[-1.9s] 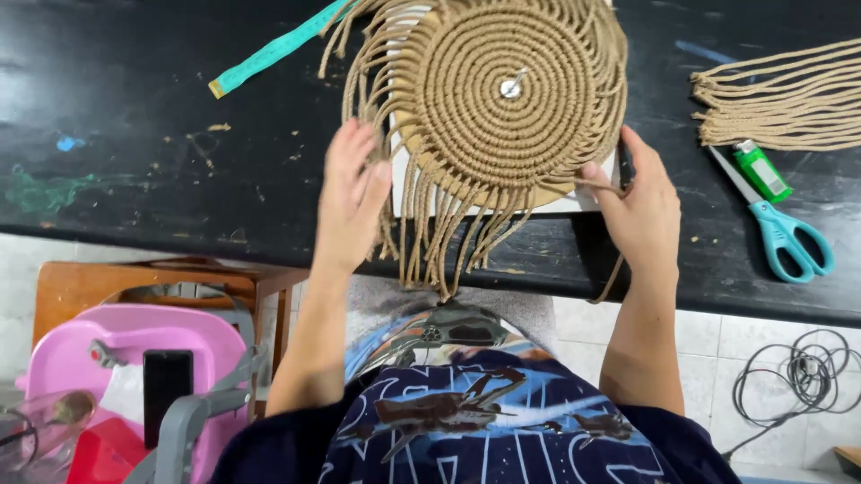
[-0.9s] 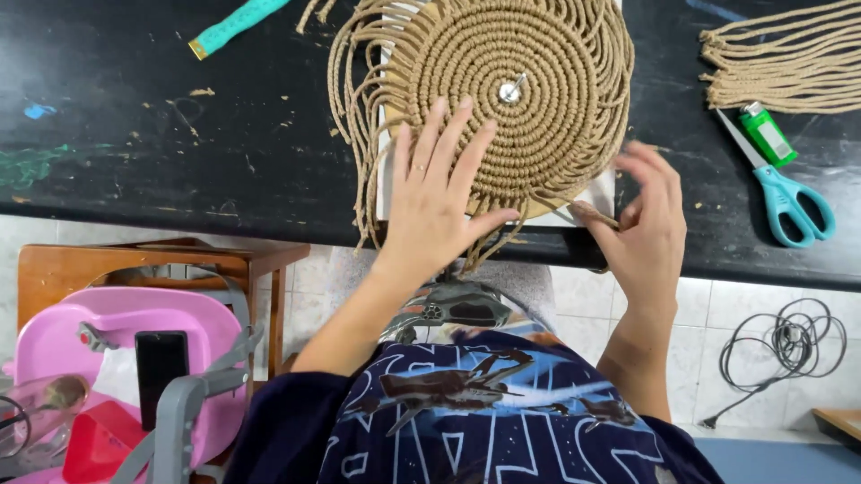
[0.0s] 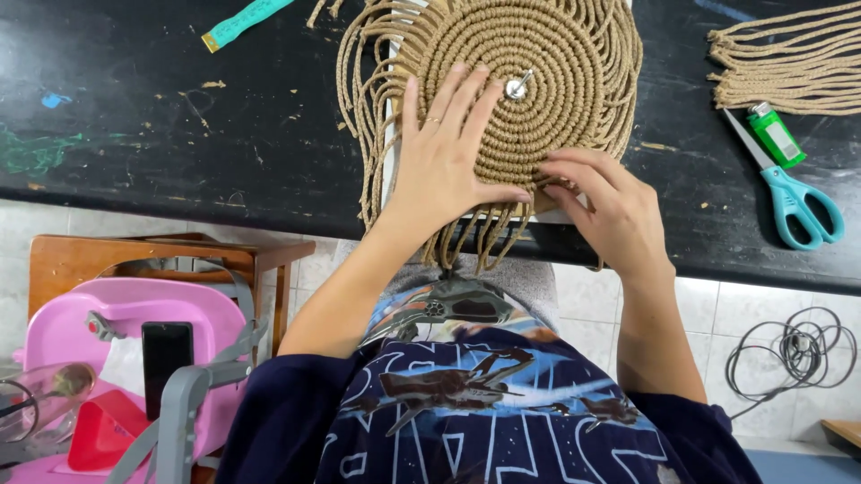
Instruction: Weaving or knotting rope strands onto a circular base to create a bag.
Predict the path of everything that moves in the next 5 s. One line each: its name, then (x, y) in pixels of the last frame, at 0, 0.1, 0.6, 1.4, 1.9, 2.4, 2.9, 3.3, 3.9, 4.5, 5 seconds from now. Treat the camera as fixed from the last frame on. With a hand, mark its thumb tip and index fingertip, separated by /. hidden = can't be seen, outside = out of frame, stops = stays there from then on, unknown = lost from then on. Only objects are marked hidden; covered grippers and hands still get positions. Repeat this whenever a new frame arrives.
left hand: (535, 201)/(497, 80) (520, 179)/(479, 78) (449, 190)/(406, 113) (373, 216)/(359, 173) (370, 229)/(377, 199) (366, 241)/(379, 198) (400, 200)/(405, 159) (496, 188)/(483, 106) (463, 282)/(481, 235) (497, 278)/(514, 276) (502, 207)/(489, 195)
right hand: (551, 185)/(545, 167) (555, 186)/(549, 171) (588, 214)/(578, 180) (557, 203)/(528, 80) (555, 179)/(525, 63) (505, 191)/(515, 69) (559, 157)/(572, 112) (505, 231)/(512, 237) (514, 221)/(531, 213) (507, 241)/(493, 214) (513, 206)/(524, 188)

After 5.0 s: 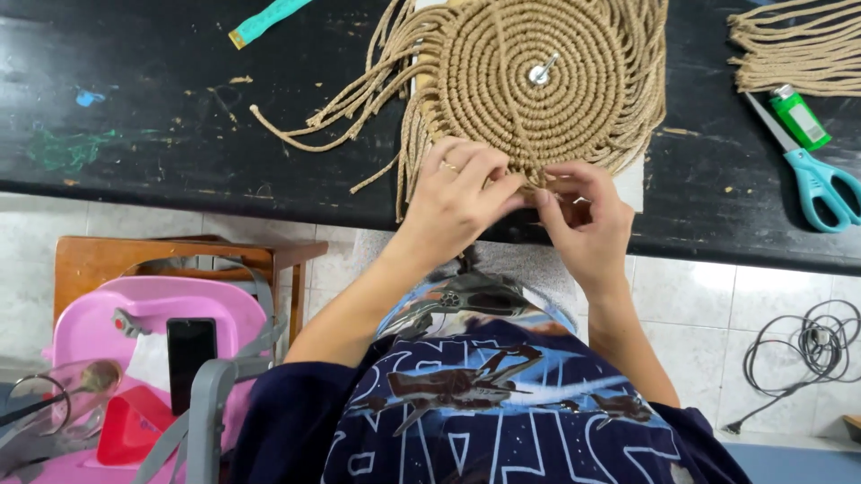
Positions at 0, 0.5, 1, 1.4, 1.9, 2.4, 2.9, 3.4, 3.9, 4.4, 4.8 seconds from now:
left hand: (532, 188)/(519, 177) (534, 179)/(525, 166) (433, 196)/(449, 188) (247, 126)/(263, 112) (428, 196)/(420, 176) (420, 185)/(412, 165) (528, 180)/(528, 166) (531, 169)/(525, 172) (528, 196)/(518, 196) (533, 212)/(522, 177) (488, 168)/(498, 165)
right hand: (541, 190)/(551, 172) (544, 184)/(543, 178) (545, 166)/(546, 161) (534, 169)/(536, 165) (556, 169)/(557, 163) (549, 178)/(550, 171) (541, 182)/(542, 174) (540, 183)/(540, 179) (538, 191)/(540, 190) (532, 187)/(534, 190) (538, 198)/(546, 171)

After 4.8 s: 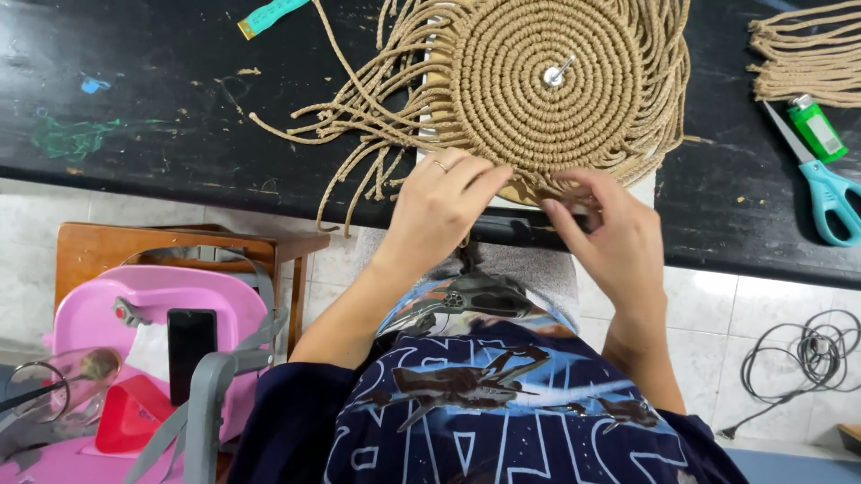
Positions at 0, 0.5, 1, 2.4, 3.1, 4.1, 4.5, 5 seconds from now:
left hand: (497, 172)/(508, 170) (496, 174)/(501, 177) (434, 208)/(439, 221) (523, 208)/(514, 209) (522, 185)/(528, 173) (520, 211)/(503, 176) (531, 221)/(522, 197) (531, 230)/(542, 192)
right hand: (547, 204)/(556, 177) (537, 177)/(532, 171) (525, 172)/(536, 175) (533, 191)/(542, 190) (539, 180)/(546, 162) (531, 185)/(547, 174) (559, 203)/(570, 197) (537, 216)/(547, 198)

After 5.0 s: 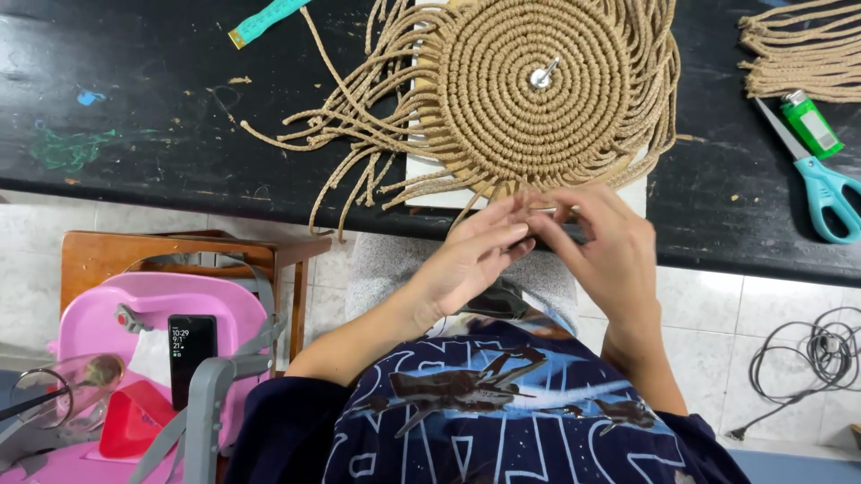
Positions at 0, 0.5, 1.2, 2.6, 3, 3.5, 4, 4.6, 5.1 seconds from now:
left hand: (522, 232)/(533, 193) (504, 127)/(502, 109) (532, 212)/(520, 201) (495, 215)/(476, 216) (475, 219)/(480, 214) (546, 189)/(539, 173) (531, 192)/(524, 181) (512, 250)/(492, 231) (490, 194)/(492, 185)
right hand: (528, 217)/(538, 198) (551, 194)/(550, 189) (537, 202)/(543, 200) (528, 180)/(535, 179) (525, 180)/(536, 178) (544, 183)/(549, 169) (531, 191)/(541, 175) (538, 198)/(554, 184) (534, 191)/(538, 180)

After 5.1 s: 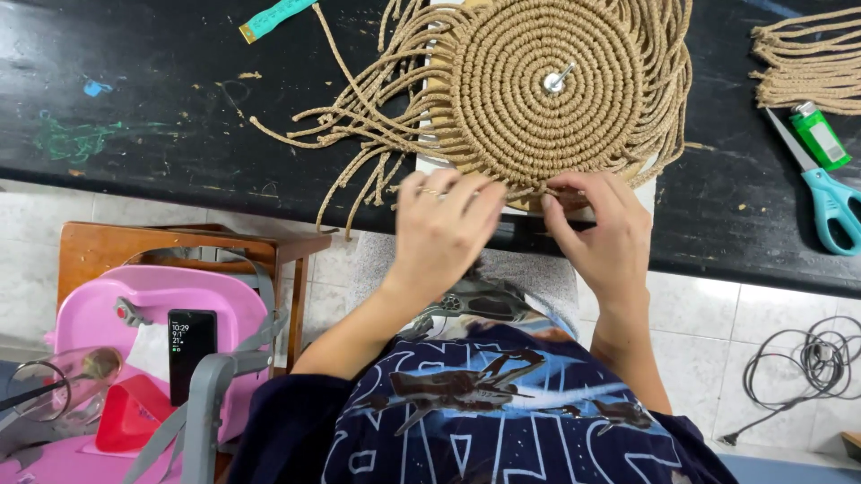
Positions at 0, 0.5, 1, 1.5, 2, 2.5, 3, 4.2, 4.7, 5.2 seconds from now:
left hand: (500, 196)/(503, 187) (501, 202)/(498, 208) (540, 182)/(526, 165) (540, 258)/(535, 210) (532, 212)/(547, 193) (511, 117)/(526, 103) (553, 188)/(543, 181) (497, 190)/(503, 179) (516, 184)/(528, 186) (488, 259)/(480, 252)
right hand: (544, 194)/(548, 183) (540, 177)/(553, 181) (555, 190)/(565, 186) (562, 194)/(572, 194) (551, 215)/(565, 194) (571, 199)/(562, 197) (551, 202)/(555, 195) (549, 208)/(563, 186) (554, 190)/(550, 182) (536, 184)/(549, 183)

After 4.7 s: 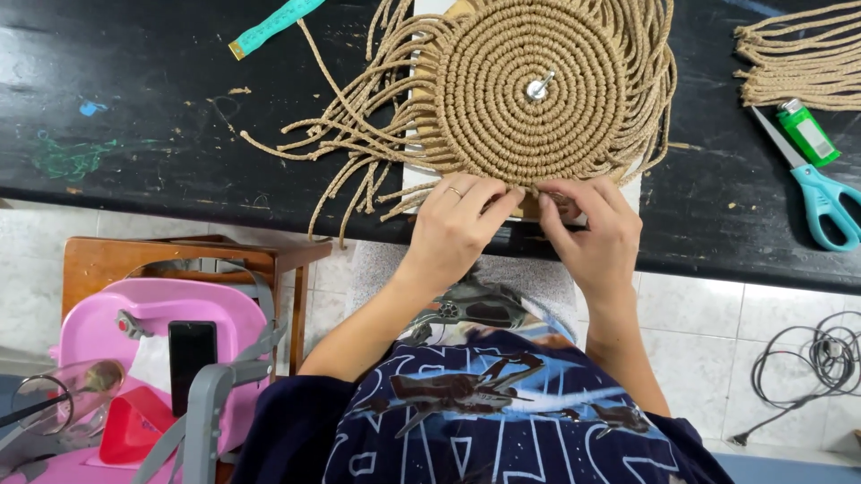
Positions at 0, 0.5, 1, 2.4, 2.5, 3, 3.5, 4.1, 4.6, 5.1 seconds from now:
left hand: (504, 188)/(517, 191) (479, 263)/(471, 257) (541, 175)/(542, 179) (540, 211)/(538, 182) (525, 201)/(531, 186) (509, 197)/(507, 197) (475, 217)/(472, 222) (539, 248)/(534, 233) (553, 259)/(572, 258) (548, 203)/(546, 184)
right hand: (544, 194)/(540, 186) (527, 188)/(539, 186) (542, 192)/(558, 182) (540, 195)/(544, 197) (551, 192)/(544, 184) (536, 188)/(547, 182) (534, 185)/(545, 190) (555, 201)/(568, 201) (552, 222)/(542, 198) (561, 189)/(570, 175)

